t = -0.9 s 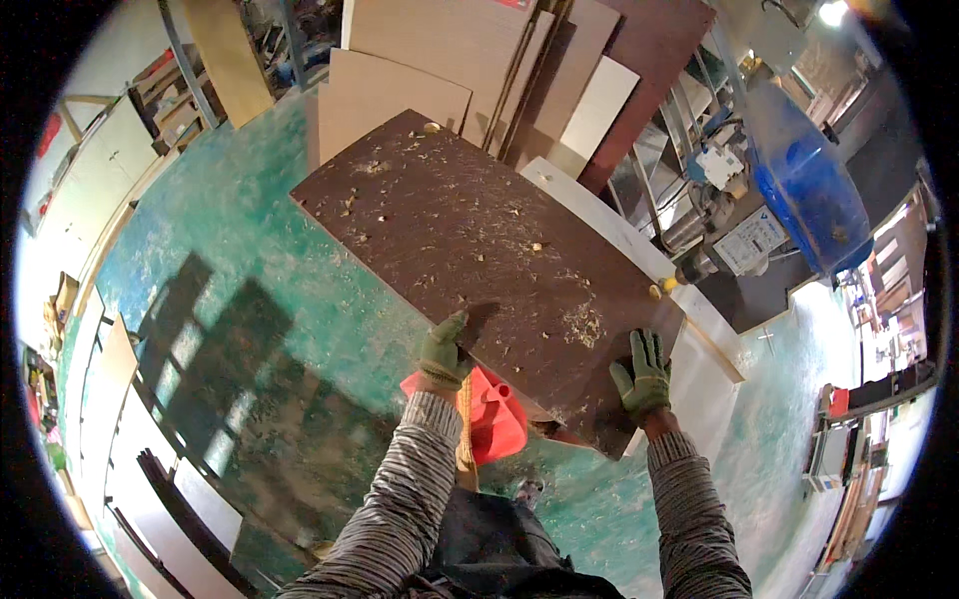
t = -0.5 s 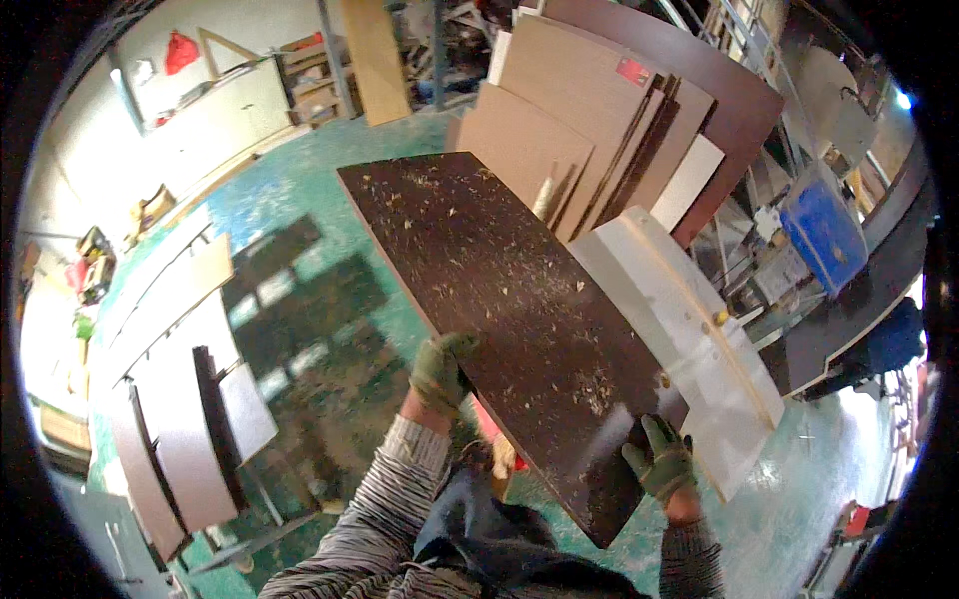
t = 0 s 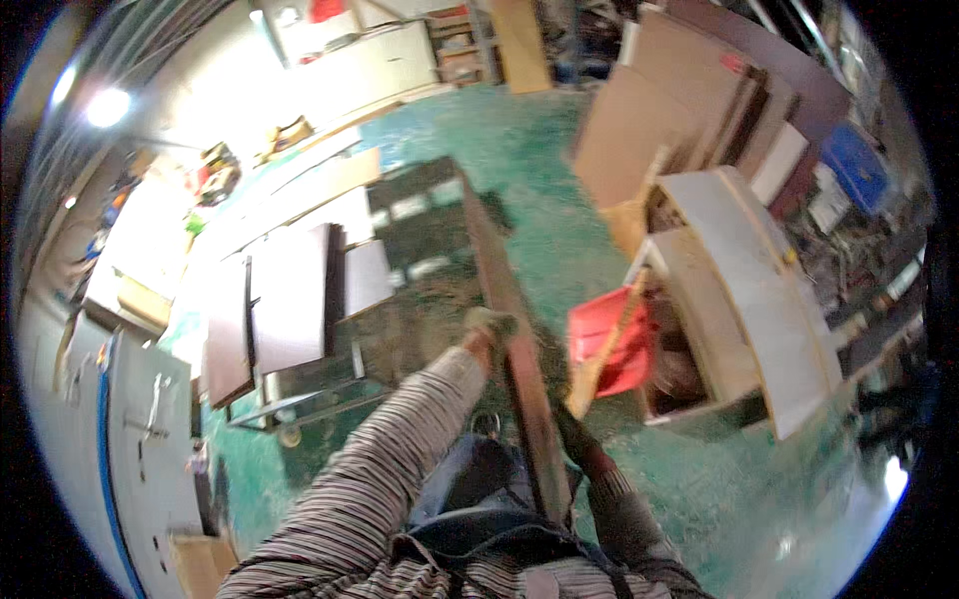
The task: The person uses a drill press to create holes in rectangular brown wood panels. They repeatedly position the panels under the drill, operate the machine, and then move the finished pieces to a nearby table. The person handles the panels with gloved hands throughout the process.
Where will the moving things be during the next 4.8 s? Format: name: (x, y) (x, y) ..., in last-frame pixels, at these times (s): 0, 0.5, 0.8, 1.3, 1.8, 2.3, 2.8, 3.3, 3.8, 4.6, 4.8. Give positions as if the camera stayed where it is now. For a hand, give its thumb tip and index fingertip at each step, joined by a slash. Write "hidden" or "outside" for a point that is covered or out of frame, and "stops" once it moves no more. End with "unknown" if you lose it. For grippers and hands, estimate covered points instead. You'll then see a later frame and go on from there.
brown wood panel with drilled holes: (506, 322) (425, 328) (293, 320) (235, 375) (231, 373) (234, 344) (238, 340) (226, 341) stops
notched brown wood panel with a label: (291, 297) (291, 297) (291, 297) (291, 297) (291, 297) (291, 297) (291, 297) (291, 297) (292, 325) stops
left hand: (502, 310)/(507, 320) (326, 347)/(335, 343) (245, 445)/(253, 443) (209, 431)/(219, 444) (219, 420)/(222, 435) (212, 383)/(214, 393) (219, 395)/(214, 390) (254, 382)/(254, 374) (263, 384)/(264, 378) (266, 403)/(268, 405) (267, 410)/(271, 408)
right hand: (579, 411)/(588, 404) (525, 422)/(531, 423) (381, 399)/(410, 407) (272, 394)/(287, 401) (248, 379)/(262, 383) (241, 360)/(255, 360) (263, 375)/(273, 370) (341, 400)/(350, 400) (331, 353)/(351, 357) (341, 381)/(362, 387) (328, 390)/(354, 396)

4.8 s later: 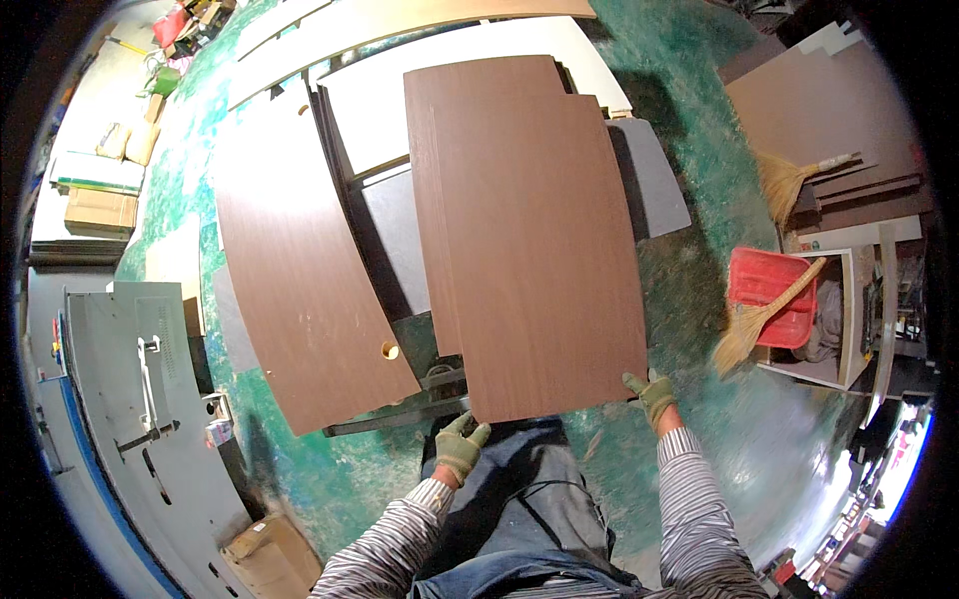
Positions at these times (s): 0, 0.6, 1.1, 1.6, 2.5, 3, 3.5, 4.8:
notched brown wood panel with a label: (536, 252) (525, 301) (506, 317) (458, 324) (605, 289) (578, 347) (581, 354) (412, 360)
left hand: (489, 427)/(478, 413) (471, 375)/(509, 338) (430, 412)/(423, 371) (422, 407)/(427, 395) (531, 408)/(497, 343) (534, 531)/(550, 498) (406, 446)/(396, 419) (417, 461)/(406, 447)
right hand: (627, 376)/(639, 368) (587, 481)/(598, 467) (527, 505)/(535, 455) (663, 360)/(662, 345) (619, 443)/(624, 413) (622, 439)/(633, 409) (644, 422)/(641, 391) (489, 440)/(450, 470)

